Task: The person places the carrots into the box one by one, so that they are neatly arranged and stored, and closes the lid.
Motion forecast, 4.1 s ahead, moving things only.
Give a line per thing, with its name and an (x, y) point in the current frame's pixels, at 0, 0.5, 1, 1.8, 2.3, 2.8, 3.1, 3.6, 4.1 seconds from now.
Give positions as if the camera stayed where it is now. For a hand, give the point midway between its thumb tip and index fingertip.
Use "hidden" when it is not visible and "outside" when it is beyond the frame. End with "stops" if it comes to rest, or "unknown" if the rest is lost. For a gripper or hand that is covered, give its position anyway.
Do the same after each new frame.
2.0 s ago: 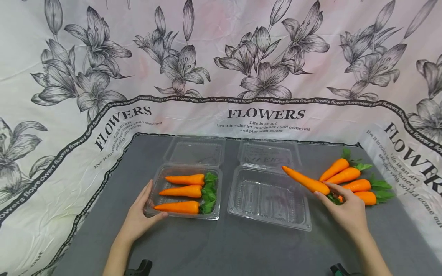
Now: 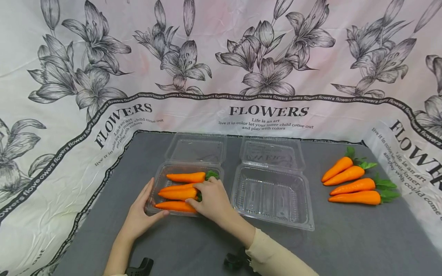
orange carrot with green leaves: (184, 193) (182, 197) (174, 204) stops
left hand: (166, 193) (165, 193) (154, 183) (166, 163) (167, 162) (168, 162) (167, 163) (167, 162) (165, 166)
right hand: (193, 192) (193, 193) (221, 175) (225, 167) stops

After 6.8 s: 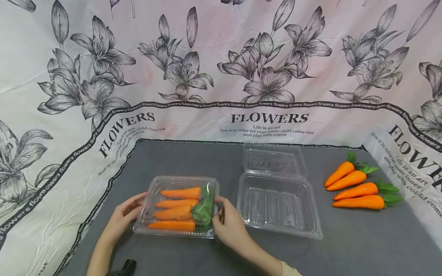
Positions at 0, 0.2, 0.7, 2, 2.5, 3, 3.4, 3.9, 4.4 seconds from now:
clear plastic clamshell box: (178, 206) (177, 206) (180, 197) (181, 194) (181, 191) (173, 181) (166, 169) stops
left hand: (151, 199) (149, 202) (147, 206) (149, 207) (155, 198) (153, 187) (147, 176) (133, 173) (165, 190)
right hand: (219, 207) (218, 207) (216, 211) (215, 210) (212, 202) (200, 193) (192, 180) (195, 179) (222, 215)

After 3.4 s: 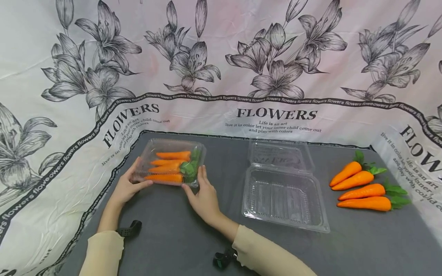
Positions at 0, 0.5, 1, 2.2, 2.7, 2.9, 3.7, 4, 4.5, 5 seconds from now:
orange carrot with green leaves: (370, 203) (370, 203) (370, 203) (370, 203) (371, 202) (370, 202) (370, 205) (370, 205) (376, 198) (360, 184)
left hand: (151, 169) (137, 166) (168, 184) (263, 199) stops
right hand: (195, 175) (199, 174) (226, 211) (392, 188) (385, 193) (381, 195) (378, 204) (378, 206) (383, 199) (370, 189)

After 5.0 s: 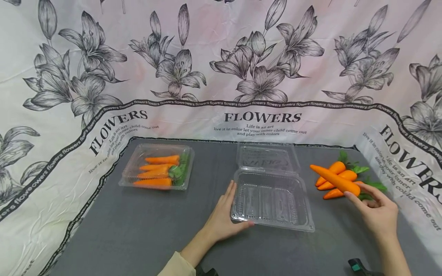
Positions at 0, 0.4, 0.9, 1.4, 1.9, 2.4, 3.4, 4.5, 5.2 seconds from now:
orange carrot with green leaves: (341, 182) (311, 178) (275, 181) (265, 186) stops
right hand: (353, 187) (322, 182) (287, 182) (277, 188) (287, 180) (336, 175) (358, 188) (352, 193) (351, 191)

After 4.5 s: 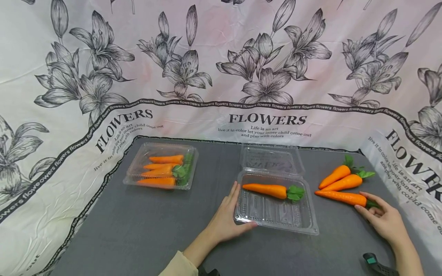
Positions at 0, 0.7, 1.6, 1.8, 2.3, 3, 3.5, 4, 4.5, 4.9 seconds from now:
orange carrot with green leaves: (347, 198) (347, 193) (329, 179) (321, 178) (302, 178) (285, 183) (276, 193) (271, 200) stops
right hand: (356, 197) (357, 195) (342, 184) (335, 184) (315, 182) (297, 187) (288, 195) (284, 200) (283, 200) (296, 189)

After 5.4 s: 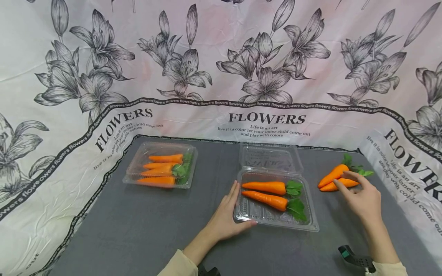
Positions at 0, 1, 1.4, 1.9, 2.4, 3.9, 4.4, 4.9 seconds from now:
orange carrot with green leaves: (343, 183) (342, 185) (338, 186) (333, 186) (334, 184) (293, 195) (284, 201) (276, 207)
right hand: (340, 176) (352, 182) (347, 184) (344, 187) (344, 187) (305, 197) (296, 203) (288, 208)

